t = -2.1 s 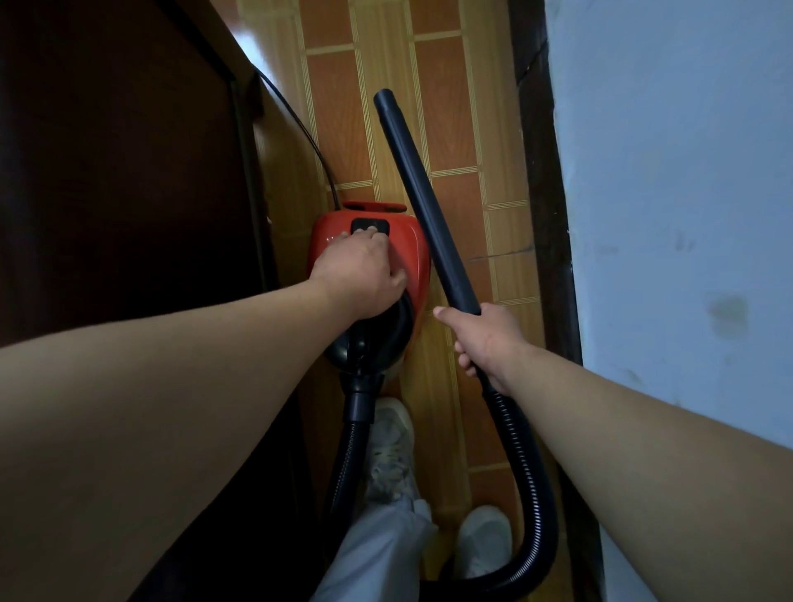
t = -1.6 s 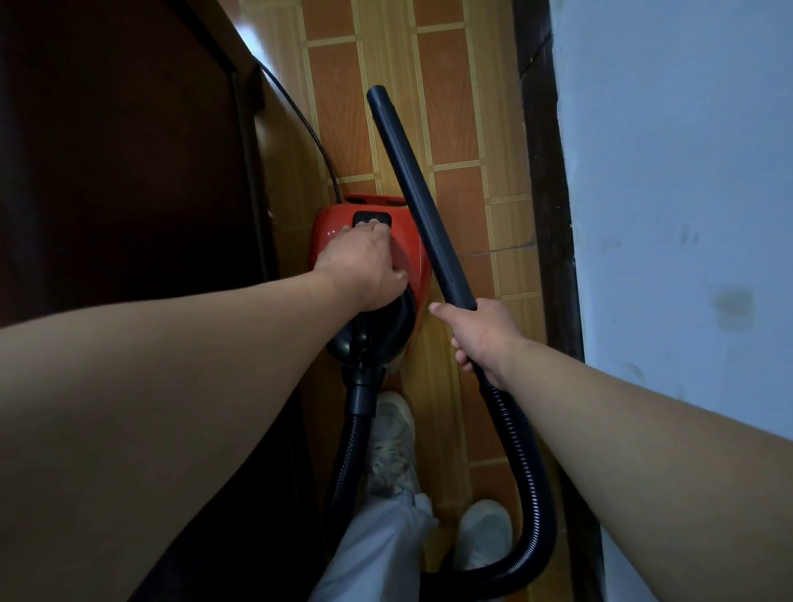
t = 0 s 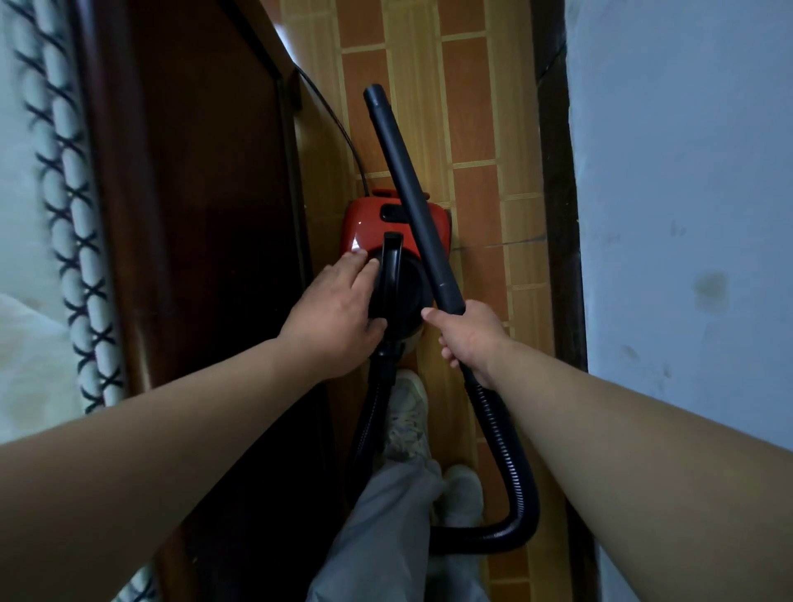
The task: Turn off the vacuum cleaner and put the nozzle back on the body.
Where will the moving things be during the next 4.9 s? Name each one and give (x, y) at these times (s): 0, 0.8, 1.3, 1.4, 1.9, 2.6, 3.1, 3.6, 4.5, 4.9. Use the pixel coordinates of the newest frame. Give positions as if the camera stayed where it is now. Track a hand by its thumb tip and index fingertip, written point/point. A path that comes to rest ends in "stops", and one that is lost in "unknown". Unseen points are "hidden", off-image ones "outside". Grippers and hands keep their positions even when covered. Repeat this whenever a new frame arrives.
red canister vacuum cleaner: (395, 258) (393, 257) (390, 259) (391, 259) (385, 262) (383, 264) (382, 262) (406, 242) (419, 233) (435, 226)
black vacuum nozzle tube with hose: (415, 205) (351, 175) (348, 180) (346, 177) (342, 174) (325, 186) (324, 179) (337, 172) (338, 159) (338, 151)
left hand: (386, 312)/(373, 247) (348, 353)/(360, 286) (253, 370)/(276, 300) (249, 369)/(268, 311) (252, 369)/(266, 333) (246, 363)/(270, 337) (246, 360)/(275, 323) (245, 363)/(271, 324) (339, 333)/(361, 277) (396, 259)/(428, 207)
right hand: (424, 307)/(438, 315) (370, 303)/(395, 288) (371, 301)/(400, 289) (371, 302)/(399, 287) (368, 304)/(395, 288) (364, 304)/(396, 286) (365, 302)/(391, 287) (402, 278)/(431, 252) (412, 272)/(423, 257) (414, 263)/(421, 265)

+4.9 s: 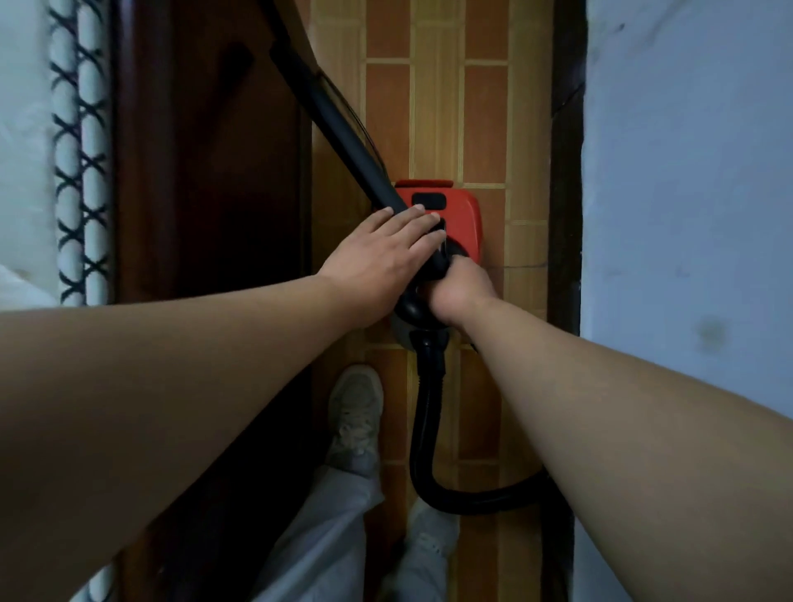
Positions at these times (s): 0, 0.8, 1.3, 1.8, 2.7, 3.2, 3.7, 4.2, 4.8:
red canister vacuum cleaner: (444, 242) (471, 196) (486, 20) outside outside outside outside outside outside
black vacuum nozzle tube with hose: (357, 155) outside outside outside outside outside outside outside outside
left hand: (405, 270)/(443, 222) (397, 155)/(455, 48) outside outside outside outside outside outside outside
right hand: (420, 276)/(426, 279) (473, 175)/(480, 178) outside outside outside outside outside outside outside

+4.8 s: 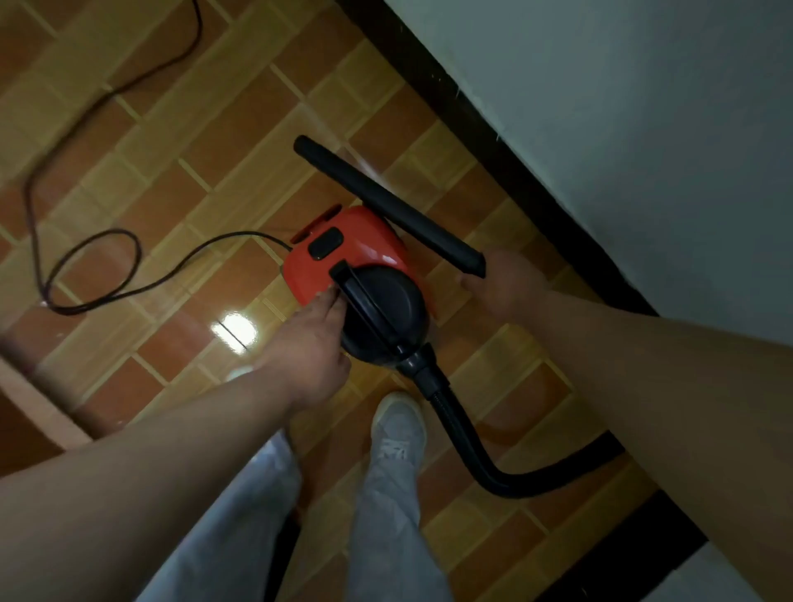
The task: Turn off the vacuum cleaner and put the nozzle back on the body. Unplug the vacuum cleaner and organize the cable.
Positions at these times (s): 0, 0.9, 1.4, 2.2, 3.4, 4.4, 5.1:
black vacuum nozzle tube with hose: (390, 206) (407, 218) (454, 219) stops
left hand: (342, 356)/(341, 284) (335, 365)/(338, 291) (325, 360)/(330, 288) unknown
right hand: (455, 275)/(471, 270) (461, 276)/(486, 262) (440, 273)/(463, 258) unknown

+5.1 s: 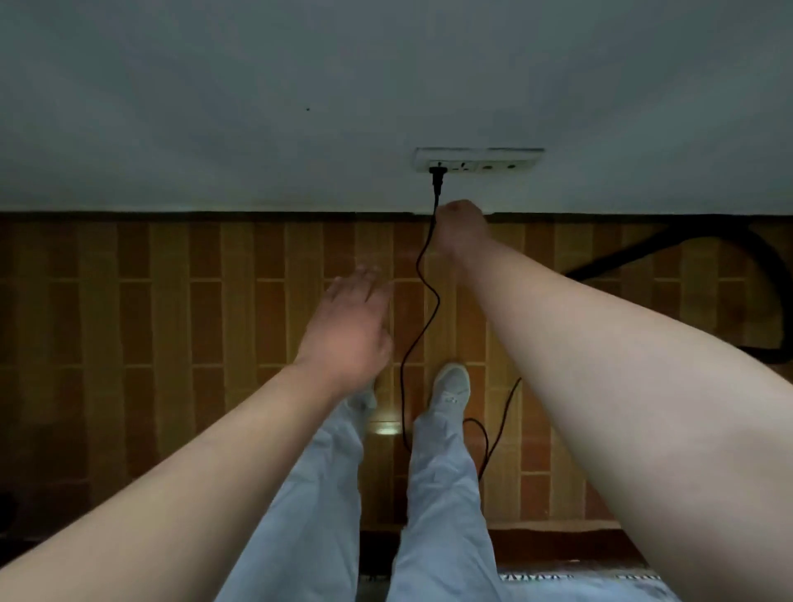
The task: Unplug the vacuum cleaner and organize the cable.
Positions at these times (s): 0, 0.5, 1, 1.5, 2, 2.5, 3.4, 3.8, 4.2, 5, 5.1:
black power cord with plug: (411, 348) (414, 333) (408, 336) (399, 369) (408, 418) (420, 443) (391, 430) (394, 433) (398, 436) (428, 467) (431, 467)
left hand: (385, 326)/(389, 274) (367, 321)/(373, 276) (370, 318)/(380, 273) (394, 340)/(413, 296) (398, 402)/(422, 372) (371, 435)/(391, 411) (387, 391)/(389, 388) (389, 393)/(385, 392) (411, 394)/(397, 391) (440, 450)/(464, 444) (457, 445)/(478, 442)
right hand: (443, 213)/(439, 220) (442, 205)/(435, 200) (442, 214)/(432, 215) (495, 312)/(481, 311) (492, 406)/(484, 404) (426, 486)/(421, 477) (378, 452)/(378, 451) unknown

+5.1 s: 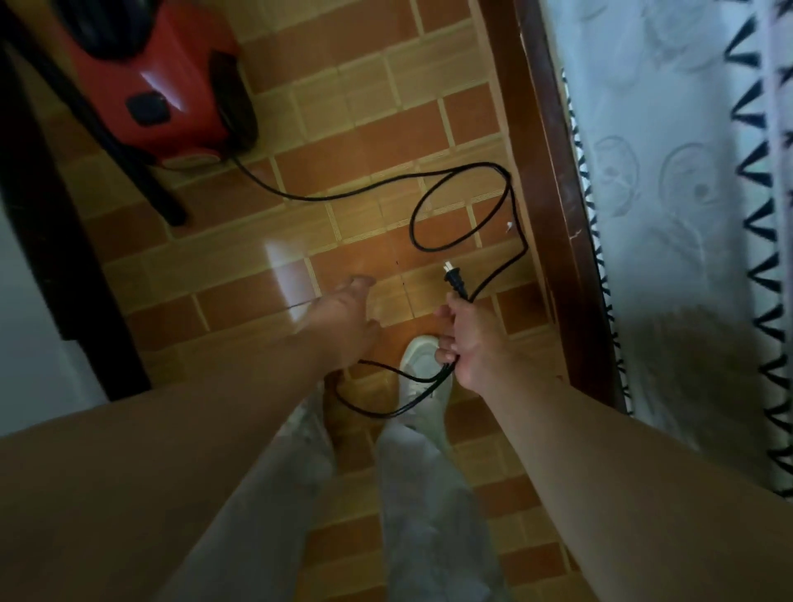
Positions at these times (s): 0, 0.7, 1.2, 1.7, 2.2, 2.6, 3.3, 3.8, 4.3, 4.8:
black power cord with plug: (477, 283) (459, 246) (439, 244) (397, 232) (366, 212) (367, 206) (295, 63) (259, 44) (243, 13) outside
left hand: (376, 321)/(372, 276) (395, 253)/(429, 212) (414, 266)/(414, 269) (380, 282)/(368, 293) (359, 268)/(355, 249) (291, 244)/(299, 219) (234, 123)/(249, 128) (238, 126)/(246, 133) (209, 112)/(224, 117) (41, 20)/(34, 2)
right hand: (448, 300)/(436, 315) (440, 268)/(425, 281) (451, 253)/(441, 258) (432, 215)/(410, 216) (377, 181)/(375, 197) (362, 169)/(366, 185) (309, 33)/(296, 67) (239, 39)/(247, 68) (222, 45)/(221, 54) outside

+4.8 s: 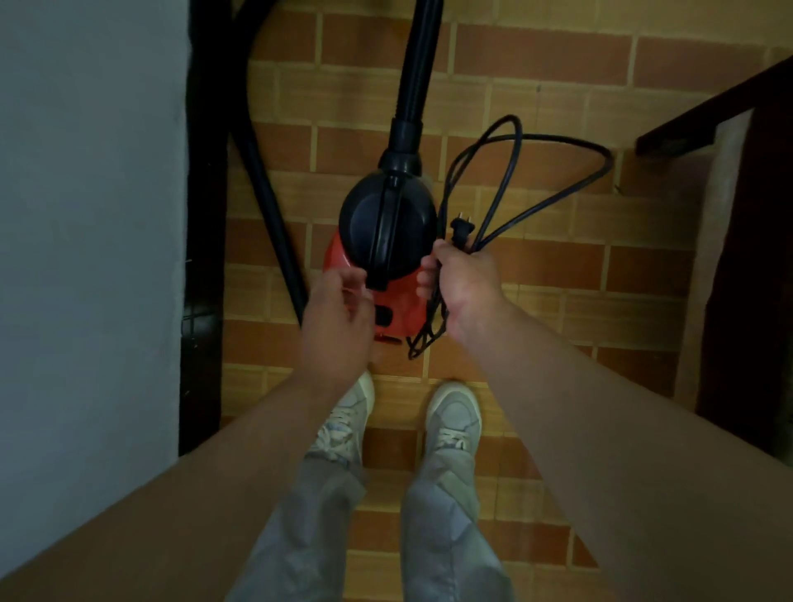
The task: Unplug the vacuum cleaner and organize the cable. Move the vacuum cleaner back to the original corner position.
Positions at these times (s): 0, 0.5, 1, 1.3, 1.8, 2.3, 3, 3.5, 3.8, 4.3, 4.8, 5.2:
red canister vacuum cleaner: (384, 252) (383, 253) (424, 273) (434, 272) (433, 272) (430, 274) (452, 261) outside hidden hidden hidden hidden
black vacuum nozzle tube with hose: (270, 217) (270, 217) (270, 217) (283, 242) (288, 240) (303, 236) (369, 220) hidden hidden hidden hidden hidden
black power cord with plug: (486, 223) (447, 212) (462, 201) (457, 195) (461, 195) (466, 195) (556, 135) hidden hidden hidden hidden hidden
left hand: (362, 290)/(364, 275) (353, 276)/(372, 245) (327, 291)/(343, 280) (304, 329)/(316, 307) (308, 325)/(318, 304) (320, 316)/(325, 275) (378, 241)/(384, 168) unknown
right hand: (438, 248)/(432, 249) (383, 220)/(381, 229) (417, 256)/(426, 247) (419, 245)/(428, 244) (422, 240)/(437, 241) (413, 245)/(426, 242) (463, 223)/(471, 217) unknown

